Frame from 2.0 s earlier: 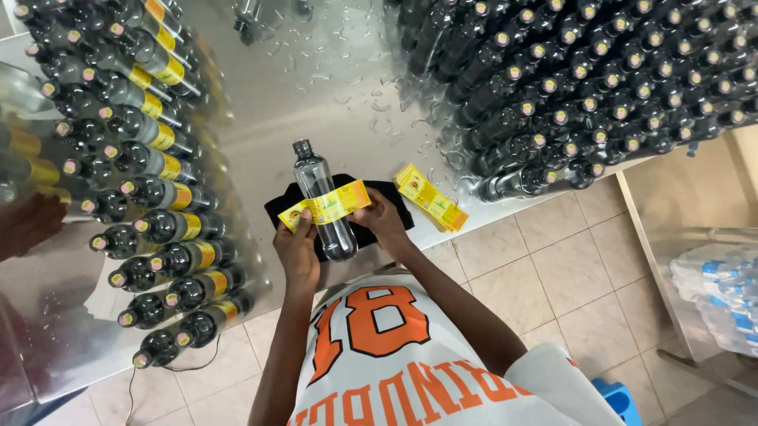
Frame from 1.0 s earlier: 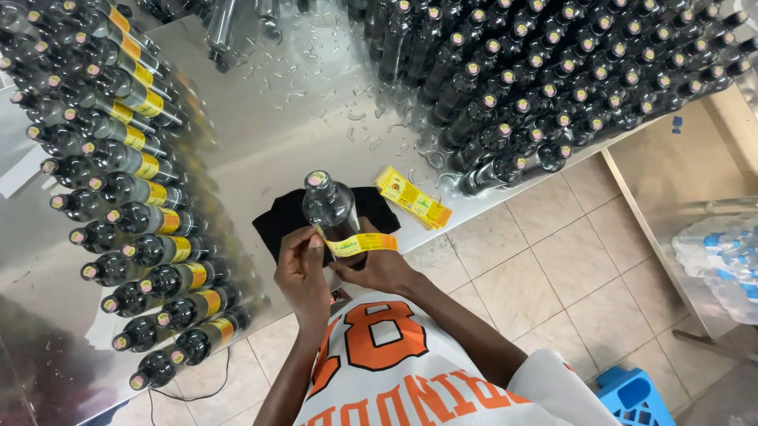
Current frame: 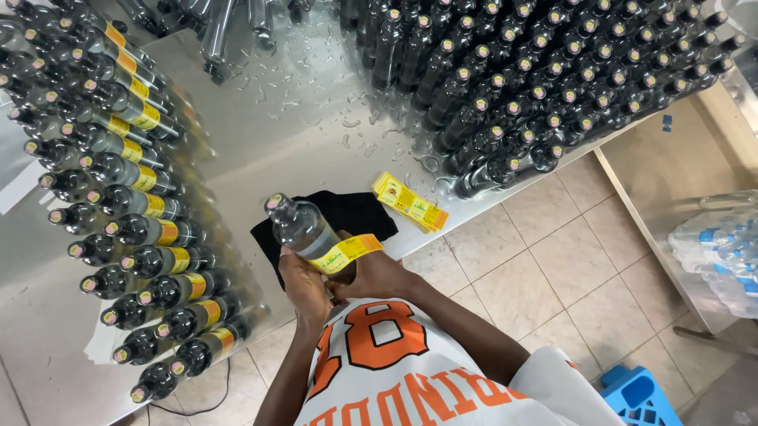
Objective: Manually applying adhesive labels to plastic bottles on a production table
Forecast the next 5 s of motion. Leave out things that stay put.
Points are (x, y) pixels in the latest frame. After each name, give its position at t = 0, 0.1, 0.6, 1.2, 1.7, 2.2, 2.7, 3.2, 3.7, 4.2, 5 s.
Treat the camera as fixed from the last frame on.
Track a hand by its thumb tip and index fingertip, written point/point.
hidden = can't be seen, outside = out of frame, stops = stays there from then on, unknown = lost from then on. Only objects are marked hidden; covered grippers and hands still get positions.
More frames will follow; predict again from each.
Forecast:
clear plastic bottle: (308, 235) (308, 224) (317, 220) (330, 209) (337, 214) (331, 213) (327, 208) (327, 203) (334, 193) (270, 178) (149, 147)
yellow adhesive label: (340, 254) (336, 246) (335, 228) (346, 228) (354, 227) (348, 224) (347, 217) (346, 211) (348, 212) (280, 190) (171, 155)
left hand: (289, 246)/(306, 225) (279, 237)/(307, 214) (327, 235)/(312, 210) (357, 238)/(326, 207) (350, 234)/(318, 200) (353, 226)/(317, 193) (362, 221)/(329, 189) (368, 209)/(348, 185) (374, 236)/(348, 209) (296, 212)/(263, 195) (274, 233)/(268, 225)
right hand: (327, 298)/(325, 245) (328, 295)/(330, 251) (339, 271)/(339, 246) (350, 259)/(363, 218) (351, 253)/(370, 213) (351, 250)/(370, 212) (355, 239)/(371, 208) (358, 233)/(372, 205) (356, 233)/(371, 198) (276, 205)/(280, 173) (172, 172)/(170, 136)

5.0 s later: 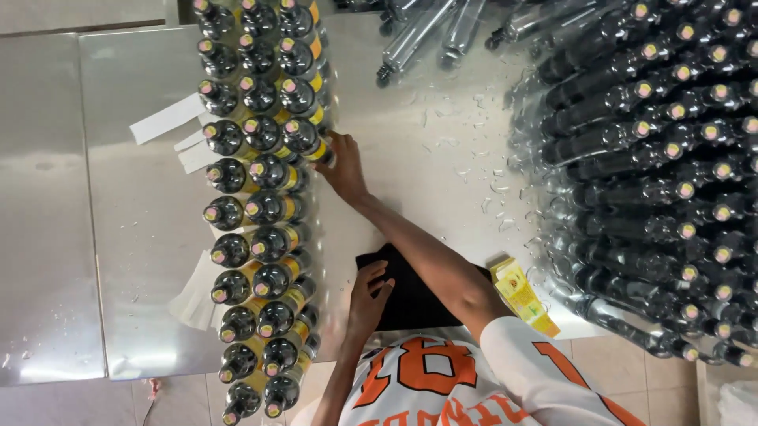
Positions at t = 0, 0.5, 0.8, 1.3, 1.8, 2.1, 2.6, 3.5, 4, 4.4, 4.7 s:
clear plastic bottle: hidden hidden (627, 144) (548, 215) (426, 283) (412, 283) (414, 282) (414, 282) (406, 285) (421, 284) (421, 287)
left hand: (391, 278)/(385, 262) (404, 283)/(403, 267) (413, 305)/(412, 286) (397, 322)/(394, 303) (394, 316)/(392, 299) (372, 299)/(361, 282) (389, 286)/(382, 280) (373, 305)/(362, 284) (391, 298)/(394, 278) (400, 296)/(405, 271) (397, 297)/(404, 273)
right hand: (311, 165)/(324, 129) (433, 168)/(447, 141) (575, 123)/(653, 107) (556, 205)/(609, 193) (411, 261)/(430, 240) (413, 255)/(430, 239) (458, 278)/(467, 276) (469, 292)/(472, 281) (404, 307)/(419, 282) (416, 303)/(435, 281) (417, 300)/(433, 277)

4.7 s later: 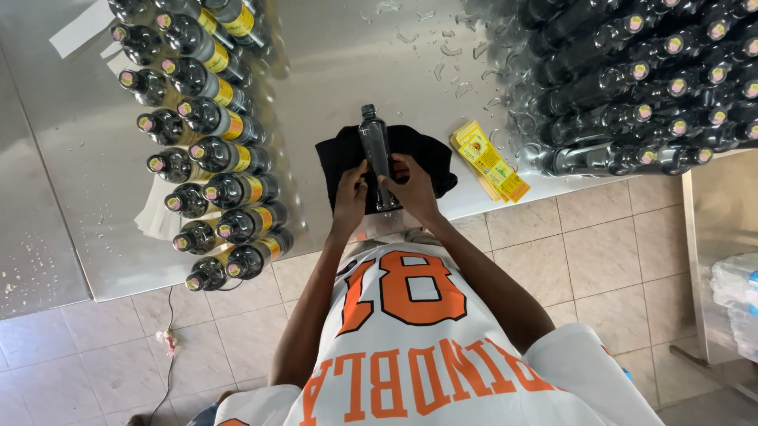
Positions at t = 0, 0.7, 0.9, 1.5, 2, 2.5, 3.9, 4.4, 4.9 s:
yellow adhesive label: hidden (491, 160) (492, 160) (465, 183) (467, 198) (453, 181) (413, 201) (468, 159) (480, 174)
white label backing paper: hidden hidden hidden (447, 179) (447, 194) (428, 173) (367, 212) (112, 185) (158, 207)
left hand: (362, 184)/(365, 160) (355, 188)/(355, 165) (355, 187)/(358, 167) (442, 172)/(441, 159) (446, 183)/(445, 174) (409, 153)/(405, 139) (356, 208)/(378, 203) (50, 228)/(60, 205) (109, 245)/(90, 241)
right hand: (377, 176)/(393, 155) (449, 158)/(460, 143) (467, 168)/(477, 156) (459, 183)/(461, 162) (450, 190)/(452, 177) (472, 215)/(470, 198) (392, 217)/(383, 206) (517, 164)/(502, 164) (508, 186)/(505, 187)

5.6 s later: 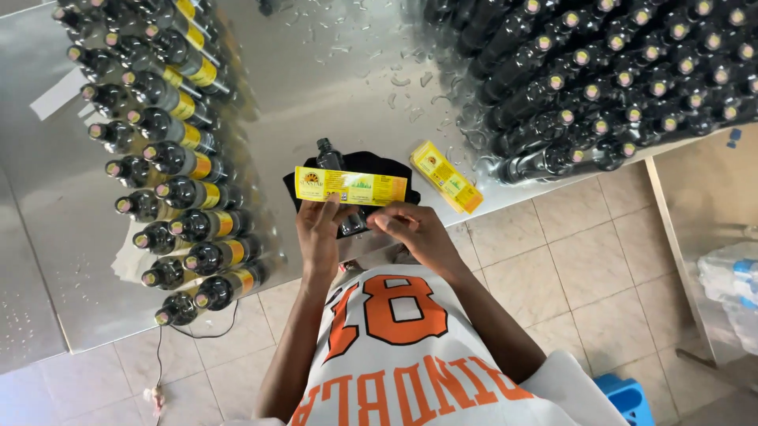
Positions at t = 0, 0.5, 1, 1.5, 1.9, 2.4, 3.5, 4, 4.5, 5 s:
clear plastic bottle: (340, 187) (340, 187) (340, 187) (340, 187) (340, 187) (340, 187) (337, 191) (373, 165) (380, 166) (352, 180)
yellow adhesive label: (351, 187) (349, 207) (341, 194) (341, 189) (341, 191) (342, 192) (336, 190) (374, 186) (392, 195) (374, 210)
left hand: (336, 199)/(336, 189) (336, 206)/(335, 211) (326, 190)/(325, 197) (326, 184)/(327, 195) (327, 186)/(328, 197) (327, 185)/(328, 196) (325, 187)/(323, 196) (358, 177)/(332, 159) (361, 184)/(362, 177) (330, 196)/(343, 171)
right hand: (379, 223)/(369, 223) (360, 200)/(366, 202) (348, 189)/(357, 188) (348, 184)/(356, 185) (349, 185)/(356, 187) (349, 186)/(355, 188) (351, 193)/(356, 177) (357, 227)/(364, 200) (359, 214)/(383, 184) (356, 229)/(375, 192)

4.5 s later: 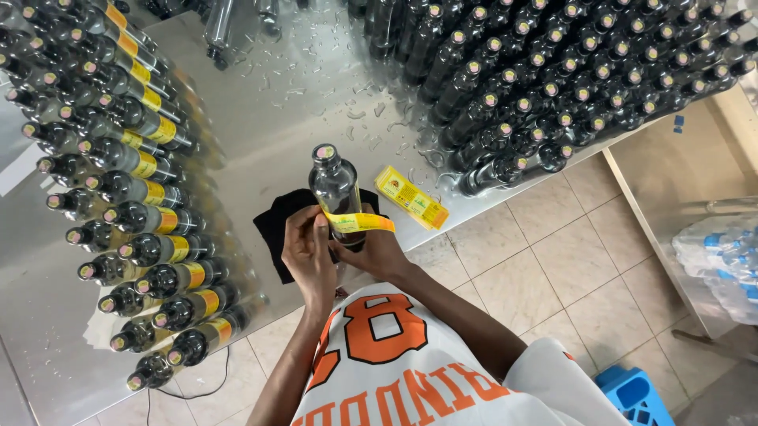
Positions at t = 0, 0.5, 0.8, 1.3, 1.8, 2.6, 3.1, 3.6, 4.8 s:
clear plastic bottle: (338, 196) (315, 213) (313, 212) (328, 197) (330, 193) (336, 196) (337, 194) (340, 200) (308, 213)
yellow adhesive label: (353, 222) (341, 239) (340, 233) (347, 210) (348, 213) (353, 210) (355, 208) (359, 209) (317, 228)
left hand: (319, 217)/(320, 210) (294, 231)/(305, 205) (278, 221)/(311, 187) (337, 222)/(315, 186) (355, 220)/(320, 188) (352, 207)/(307, 170) (363, 209)/(331, 174) (373, 213)/(353, 183) (343, 233)/(309, 210)
right hand: (325, 245)/(346, 213) (323, 260)/(338, 222) (329, 270)/(332, 245) (340, 262)/(338, 232) (348, 256)/(357, 221) (354, 239)/(375, 201) (358, 235)/(378, 198) (365, 235)/(380, 204) (324, 240)/(327, 212)

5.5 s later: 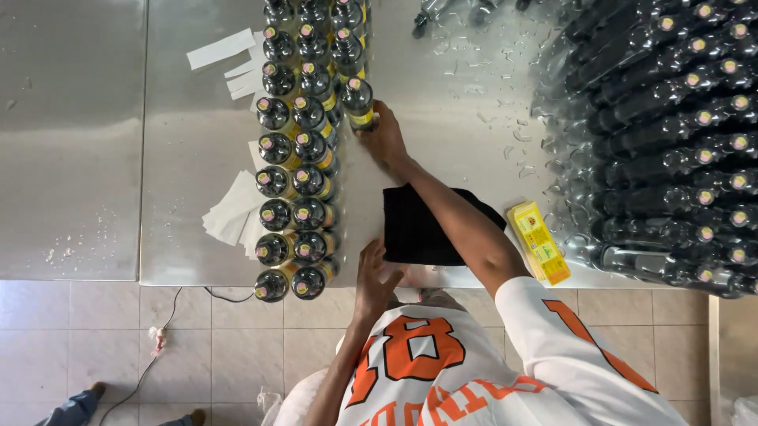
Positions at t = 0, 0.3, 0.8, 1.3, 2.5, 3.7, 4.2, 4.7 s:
left hand: (403, 272)/(381, 239) (400, 271)/(383, 238) (421, 260)/(414, 237) (467, 210)/(503, 211) (538, 299)/(561, 242) (528, 210)/(544, 172) (549, 262)/(548, 232) (569, 275)/(581, 222)
right hand: (356, 137)/(365, 106) (353, 130)/(361, 99) (477, 216)/(480, 202) (470, 268)/(476, 230) (593, 247)/(552, 195) (516, 255)/(485, 217) (590, 220)/(583, 171) (576, 254)/(536, 227)

